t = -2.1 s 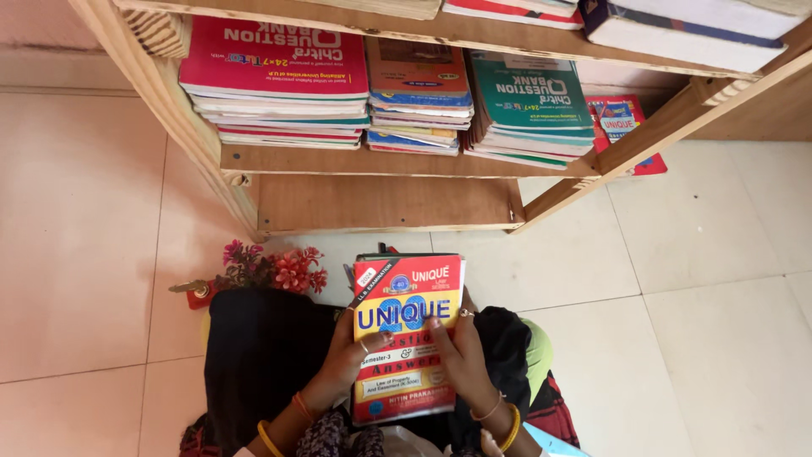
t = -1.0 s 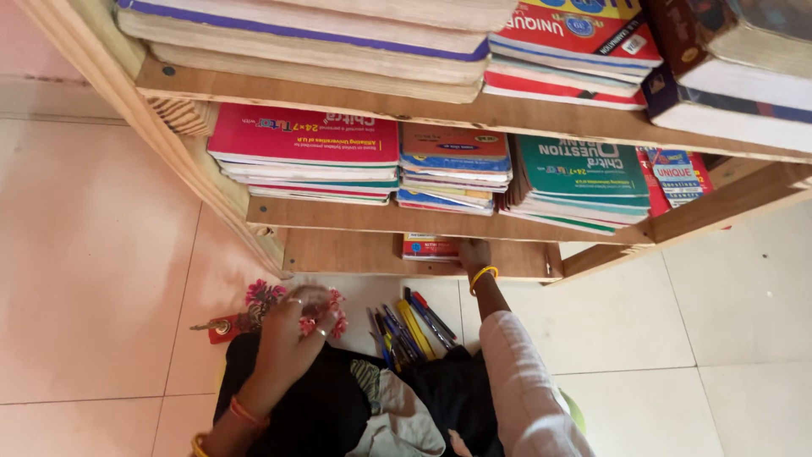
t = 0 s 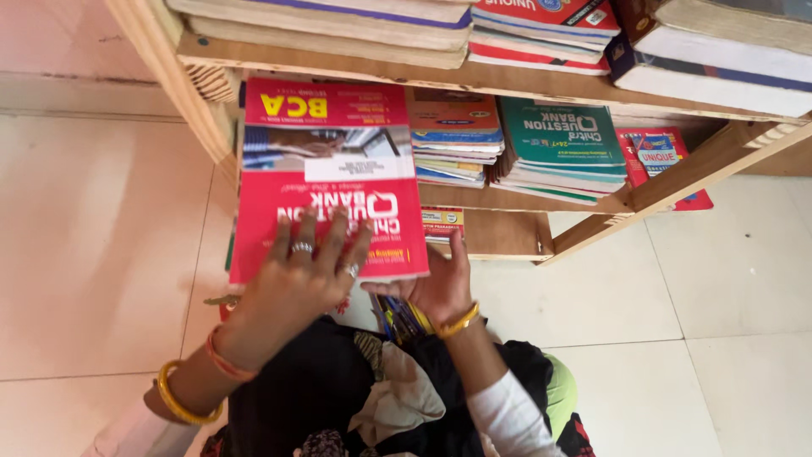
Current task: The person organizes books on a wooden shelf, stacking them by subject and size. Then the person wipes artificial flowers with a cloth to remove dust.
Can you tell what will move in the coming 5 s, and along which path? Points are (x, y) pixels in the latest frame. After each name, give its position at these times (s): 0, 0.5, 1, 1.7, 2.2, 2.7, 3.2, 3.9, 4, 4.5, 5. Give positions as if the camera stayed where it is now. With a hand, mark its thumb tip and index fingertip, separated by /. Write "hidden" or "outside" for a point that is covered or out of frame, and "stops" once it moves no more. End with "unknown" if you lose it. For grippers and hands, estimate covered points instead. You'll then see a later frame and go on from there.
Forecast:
red and yellow Unique book stack: (441, 225) (441, 225) (441, 225) (441, 225) (441, 225) (422, 231) (423, 226) stops
pink Chitra Question Bank book stack: (327, 180) (352, 312) (380, 318) (353, 225) (347, 231) (339, 224) stops
teal Chitra Question Bank book stack: (562, 137) (562, 137) (562, 137) (562, 137) (562, 137) (562, 137) (562, 137) (562, 137) (563, 141) (560, 137) (566, 161)
left hand: (339, 255)/(360, 217) (362, 393)/(364, 347) (341, 332)/(336, 313) (316, 220)/(306, 215) (320, 229)/(303, 218) (378, 244)/(387, 219) (382, 257)/(392, 216) (472, 164)/(466, 110) stops
right hand: (458, 228)/(389, 227) (419, 318)/(391, 305) (429, 311)/(415, 306) (389, 193)/(388, 190) (402, 208)/(407, 202) (435, 221)/(445, 216) (434, 238)/(453, 223) (587, 160)/(598, 175) (585, 161)/(597, 175) (627, 142)/(614, 143) (590, 197)/(593, 195)

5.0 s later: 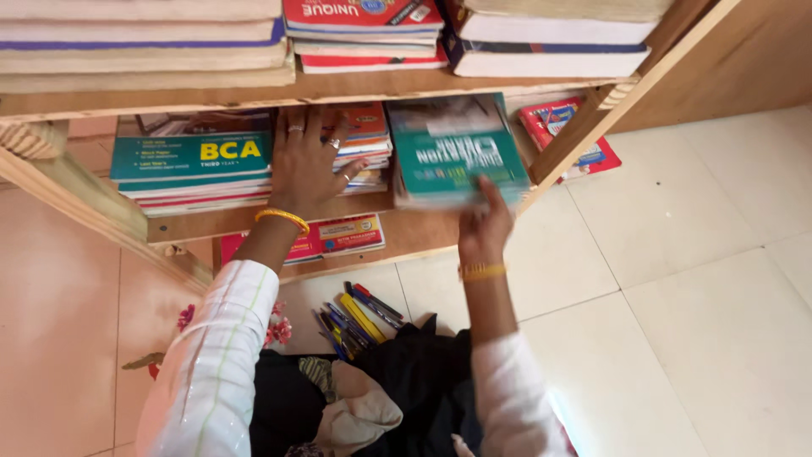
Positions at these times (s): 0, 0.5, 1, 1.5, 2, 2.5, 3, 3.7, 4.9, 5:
teal Chitra Question Bank book stack: (457, 150) (476, 219) (466, 290) (437, 220) (434, 222) (434, 223) (431, 225) (419, 226) stops
orange Hindi book stack: (359, 124) (359, 124) (359, 124) (359, 124) (359, 124) (359, 124) (359, 124) (342, 128) (347, 175) (356, 190)
left hand: (363, 164)/(344, 115) (363, 169)/(344, 120) (362, 159)/(340, 114) (364, 164)/(344, 118) (365, 161)/(341, 115) (362, 163)/(339, 116) (361, 165)/(340, 119) (304, 110)/(307, 112) (328, 226)/(306, 196) (329, 229)/(307, 202)
right hand: (485, 181)/(491, 179) (505, 273)/(500, 250) (495, 322)/(494, 306) (447, 214)/(445, 209) (407, 225)/(435, 211) (377, 219)/(396, 205) (383, 232)/(406, 221) (376, 117)/(380, 115) (379, 211)/(373, 204) (383, 235)/(378, 225)

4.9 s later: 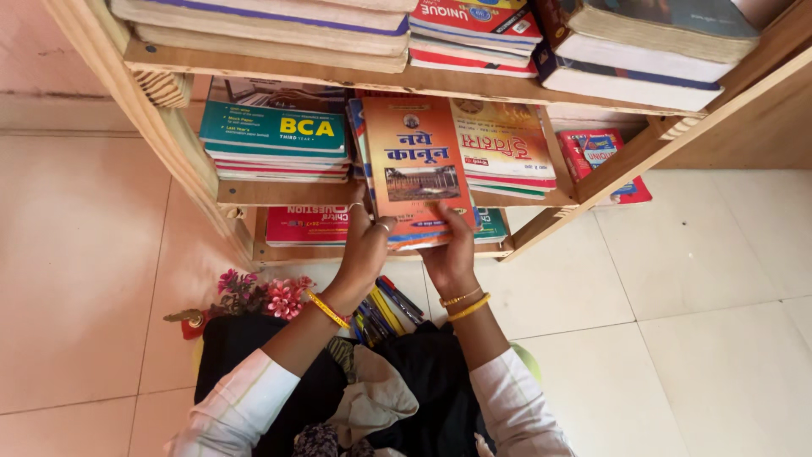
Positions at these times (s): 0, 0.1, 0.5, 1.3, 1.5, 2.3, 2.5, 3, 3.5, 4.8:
orange Hindi book stack: (414, 168) (419, 183) (469, 236) outside outside hidden hidden hidden hidden hidden
pink artificial flowers in white pot: (288, 297) (288, 297) (288, 297) (288, 297) (288, 297) (288, 297) (288, 297) (288, 297) (288, 297) (404, 360)
beige and green patterned cloth: (372, 394) (372, 394) (372, 394) (372, 394) (372, 394) (372, 394) (372, 394) (372, 394) (364, 392) (410, 299)
left hand: (392, 215)/(371, 182) (393, 217)/(371, 188) (418, 251)/(397, 186) (364, 261)/(380, 259) (361, 265)/(372, 267) (246, 310)/(200, 287) (249, 319)/(214, 302) (225, 315)/(208, 308) (235, 317)/(211, 300) (403, 382)/(398, 315)
right hand: (443, 207)/(436, 199) (443, 230)/(437, 220) (494, 305)/(504, 260) outside outside (418, 275)/(425, 277) (425, 316)/(431, 312) (385, 365)/(393, 342) (380, 400)/(374, 381) (411, 346)/(403, 314)

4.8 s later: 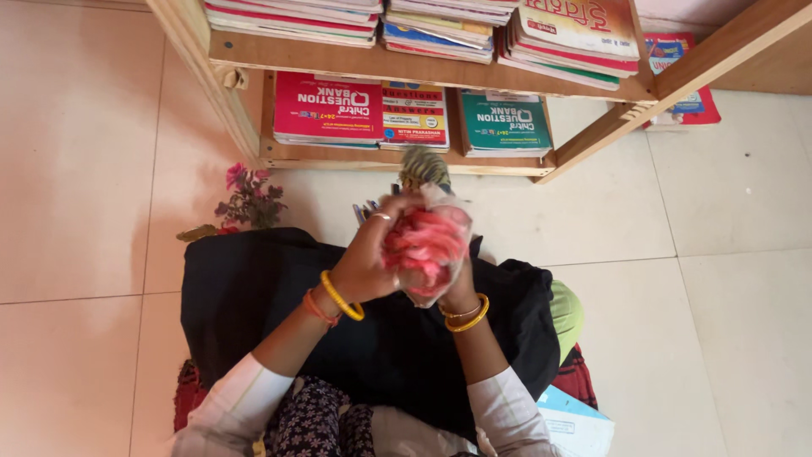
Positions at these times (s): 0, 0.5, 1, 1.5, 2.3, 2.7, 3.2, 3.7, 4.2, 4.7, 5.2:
pink artificial flowers in white pot: (425, 248) (407, 228) (449, 251) (446, 241) (395, 225) (438, 240) (464, 236) (402, 208) (464, 233) (422, 214) (442, 208)
beige and green patterned cloth: (431, 197) (468, 220) (483, 192) (475, 183) (440, 212) (481, 191) (473, 184) (563, 216) (530, 200) (473, 279) (511, 181)
left hand: (422, 274)/(420, 199) (417, 238)/(391, 197) (464, 269)/(430, 214) (442, 275)/(456, 200) (418, 246)/(421, 228) (428, 248)/(425, 219) (448, 276)/(420, 211) (381, 249)/(390, 225) (428, 253)/(437, 223) (404, 236)/(406, 215) (431, 261)/(441, 226)
right hand: (431, 242)/(424, 208) (483, 224)/(471, 199) (497, 209)/(479, 201) (449, 220)/(453, 195) (417, 247)/(434, 212) (493, 205)/(471, 195) (480, 198)/(467, 185) (592, 232)/(580, 191) (513, 222)/(479, 192) (455, 273)/(465, 247) (470, 195)/(457, 174)

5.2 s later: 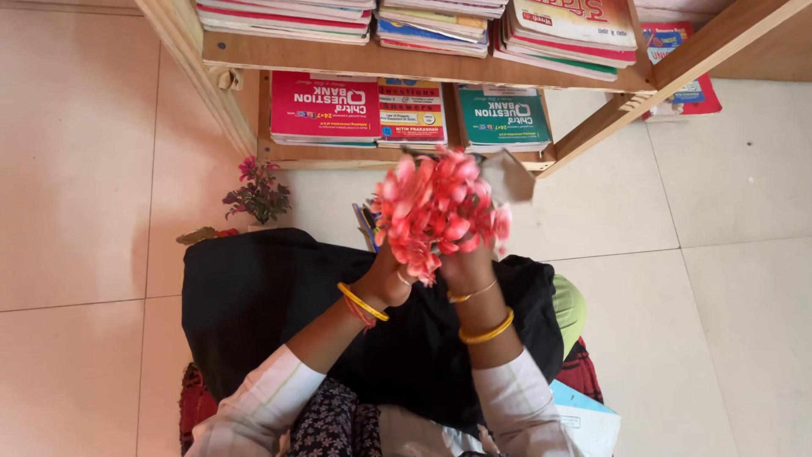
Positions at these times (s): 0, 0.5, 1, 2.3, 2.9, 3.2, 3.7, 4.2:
pink artificial flowers in white pot: (438, 209) (426, 202) (423, 209) (413, 221) (431, 252) (428, 235) (437, 271) (407, 232)
beige and green patterned cloth: (505, 180) (418, 272) (449, 260) (562, 218) (463, 225) (546, 206) (438, 225) (532, 210)
left hand: (427, 262)/(437, 227) (430, 239)/(435, 207) (423, 254)/(412, 213) (421, 262)/(403, 203) (435, 275)/(434, 230) (428, 260)/(430, 220) (448, 291)/(451, 250) (420, 268)/(413, 219)
right hand: (465, 195)/(451, 174) (444, 216)/(430, 196) (447, 236)/(436, 214) (628, 247)/(593, 215) (494, 206)/(473, 196) (572, 214)/(563, 181) (461, 211)/(455, 198) (590, 199)/(556, 176)

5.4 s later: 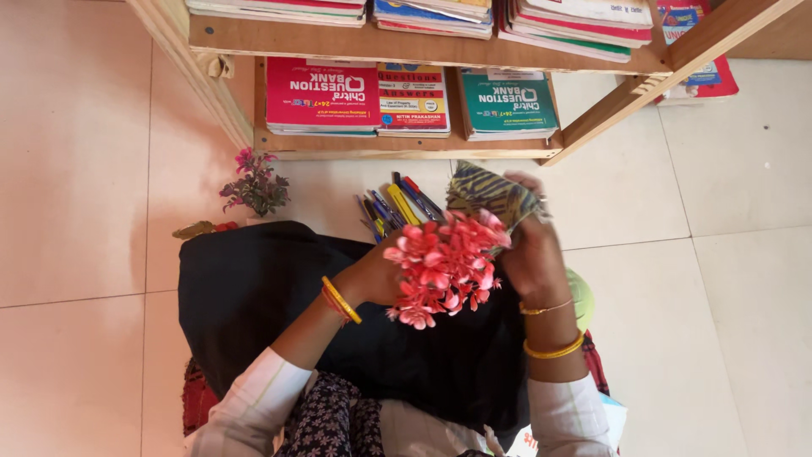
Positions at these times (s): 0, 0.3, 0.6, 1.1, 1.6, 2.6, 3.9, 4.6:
pink artificial flowers in white pot: (444, 264) (445, 255) (438, 247) (428, 203) (443, 230) (410, 202) (402, 265) (354, 232)
beige and green patterned cloth: (495, 199) (486, 198) (536, 196) (416, 260) (493, 208) (512, 203) (466, 227) (433, 207)
left hand: (431, 299)/(442, 243) (441, 285)/(451, 226) (437, 277)/(442, 223) (418, 237)/(418, 197) (426, 262)/(440, 220) (421, 227)/(403, 186) (398, 287)/(397, 256) (361, 245)/(344, 217)
right hand: (514, 208)/(506, 187) (518, 219)/(497, 216) (542, 208)/(535, 188) (443, 229)/(464, 193) (518, 202)/(520, 171) (495, 267)/(492, 261) (508, 210)/(538, 183) (461, 233)/(476, 213)

